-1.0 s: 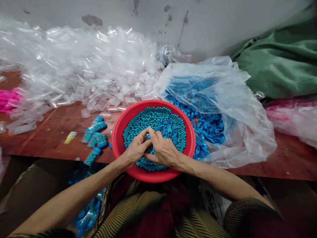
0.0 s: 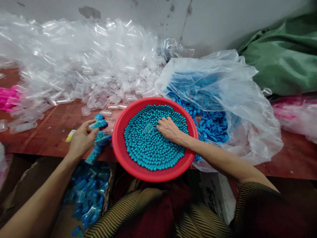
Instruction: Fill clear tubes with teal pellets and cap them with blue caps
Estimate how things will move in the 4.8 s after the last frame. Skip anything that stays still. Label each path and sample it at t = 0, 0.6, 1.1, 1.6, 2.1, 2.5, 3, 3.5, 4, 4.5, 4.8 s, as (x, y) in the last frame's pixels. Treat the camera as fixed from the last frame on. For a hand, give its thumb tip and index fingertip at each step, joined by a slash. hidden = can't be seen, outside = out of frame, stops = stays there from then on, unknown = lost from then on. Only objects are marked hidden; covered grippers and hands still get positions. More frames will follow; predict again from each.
pellet-filled tube with blue cap: (91, 130) (103, 139) stops
clear plastic tube: (148, 129) (150, 128) (158, 124) (157, 126) (157, 125) (156, 128) (157, 132) (154, 133) (153, 133) (148, 134) (142, 139)
blue cap: hidden hidden (164, 119) (158, 119) (157, 119) (155, 124) (156, 128) (154, 129) (152, 131) (148, 131) (143, 136)
left hand: (99, 128)/(97, 122) (151, 131)/(149, 128) (165, 123)/(161, 122) (159, 123)/(156, 124) (160, 122)/(157, 122) (160, 127)/(157, 119) (157, 132)/(157, 125) (157, 134)/(160, 124) (158, 133)/(159, 129) (152, 137)/(152, 125) (147, 141)/(147, 132)
right hand: (159, 128)/(160, 130) (160, 125)/(161, 127) (163, 119)/(163, 118) (160, 120)/(156, 119) (159, 122)/(156, 122) (160, 126)/(155, 127) (163, 126)/(161, 117) (151, 145)/(153, 116) (149, 146)/(152, 119) (148, 149)/(147, 122) (145, 152)/(137, 129)

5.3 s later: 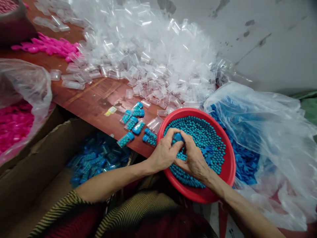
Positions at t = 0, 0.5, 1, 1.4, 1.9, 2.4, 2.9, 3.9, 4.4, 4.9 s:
clear plastic tube: (177, 139) (139, 124) (136, 133) (100, 146) hidden hidden hidden hidden hidden hidden
blue cap: (178, 137) (140, 122) (136, 131) (101, 144) hidden hidden hidden hidden hidden hidden
pellet-filled tube with blue cap: (126, 139) (126, 139) (126, 139) (126, 139) (126, 139) (126, 139) (118, 143) hidden hidden hidden
pellet-filled tube with blue cap: (126, 117) (126, 117) (126, 117) (126, 117) (126, 117) (126, 117) (126, 117) (111, 107) hidden hidden
pellet-filled tube with blue cap: (149, 140) (149, 140) (149, 140) (149, 140) (149, 140) (147, 136) (138, 132) hidden hidden hidden
left hand: (182, 143)/(183, 135) (141, 126)/(141, 117) (144, 133)/(143, 130) (104, 146)/(104, 140) (132, 146)/(133, 140) (155, 144)/(158, 139) (145, 141)/(147, 131) (116, 125)/(111, 113) unknown
right hand: (171, 154)/(179, 130) (154, 135)/(150, 120) (138, 147)/(132, 125) (149, 123)/(145, 113) (159, 122)/(156, 118) (156, 121)/(157, 120) (142, 112)/(137, 102) (120, 114)/(115, 111) (186, 102)/(182, 98) (195, 131)/(195, 125)

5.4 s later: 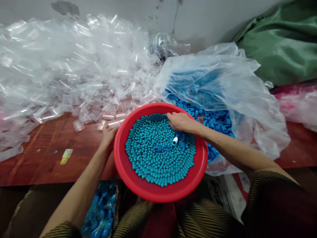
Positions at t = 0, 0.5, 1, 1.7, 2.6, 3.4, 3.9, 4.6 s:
bunch of clear tubes: hidden (117, 116) (123, 105) (131, 97) (153, 121) stops
clear plastic tube: hidden hidden hidden hidden hidden (153, 135) (149, 150) (165, 147)
right hand: (167, 123)/(166, 119) (133, 101)/(131, 98) unknown

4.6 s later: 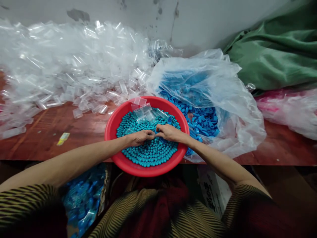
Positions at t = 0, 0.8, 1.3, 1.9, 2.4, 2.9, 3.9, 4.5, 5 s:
blue cap: hidden (160, 121) (166, 119) (154, 128) (148, 130) (152, 133) (150, 129) (150, 133) (153, 134)
left hand: (156, 139)/(154, 137) (156, 134)/(156, 130) (162, 133)/(158, 133) (159, 133)/(157, 127) (154, 134)/(158, 122) (154, 138)/(156, 129) (154, 135)/(154, 126) (155, 138)/(157, 129) (156, 140)/(155, 133)
right hand: (157, 135)/(156, 133) (163, 123)/(159, 119) (163, 121)/(160, 117) (157, 128)/(153, 129) (159, 133)/(154, 130) (157, 137)/(153, 139) (156, 128)/(155, 121) (147, 149)/(147, 120) (156, 136)/(149, 126)

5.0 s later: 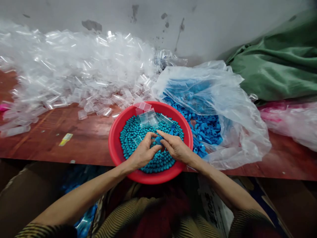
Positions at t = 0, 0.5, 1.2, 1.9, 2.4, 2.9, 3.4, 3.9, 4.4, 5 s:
clear plastic tube: (157, 142) (156, 145) (155, 142) (149, 141) (84, 142) stops
blue cap: (158, 139) (156, 142) (156, 139) (148, 138) (82, 138) stops
clear plastic tube: (138, 140) (138, 140) (138, 140) (138, 140) (138, 140) (146, 146) (161, 140) (151, 143) (163, 139) (162, 136)
blue cap: hidden hidden hidden hidden hidden hidden (172, 133) (168, 132) (166, 133) (160, 133)
right hand: (161, 142)/(153, 132) (159, 145)/(154, 141) (151, 158)/(155, 134) (148, 156)/(150, 131) (160, 144)/(157, 138) (177, 130)/(173, 125) (175, 140)/(173, 141) (171, 136)/(170, 139) (168, 135)/(167, 136) (164, 134)/(157, 133)

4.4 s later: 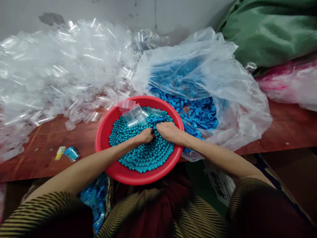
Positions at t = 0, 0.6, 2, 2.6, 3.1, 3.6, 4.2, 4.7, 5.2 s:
clear plastic tube: (153, 135) (146, 136) (142, 139) (143, 139) (141, 142) (139, 140) (138, 141) (138, 139) (135, 141)
blue cap: (157, 128) (149, 129) (145, 133) (145, 134) (144, 137) (141, 136) (139, 137) (139, 135) (135, 137)
left hand: (155, 136)/(154, 138) (153, 135)/(150, 134) (145, 140)/(145, 128) (145, 140)/(146, 126) (146, 141)/(146, 132) (143, 139)/(142, 133) (145, 141)/(143, 137) (143, 139)/(142, 133) (138, 140)/(138, 135)
right hand: (159, 129)/(159, 130) (153, 130)/(147, 130) (148, 136)/(145, 134) (148, 137)/(146, 135) (146, 141)/(141, 139) (148, 135)/(145, 123) (136, 158)/(134, 130) (136, 158)/(134, 126) (134, 160)/(128, 132)

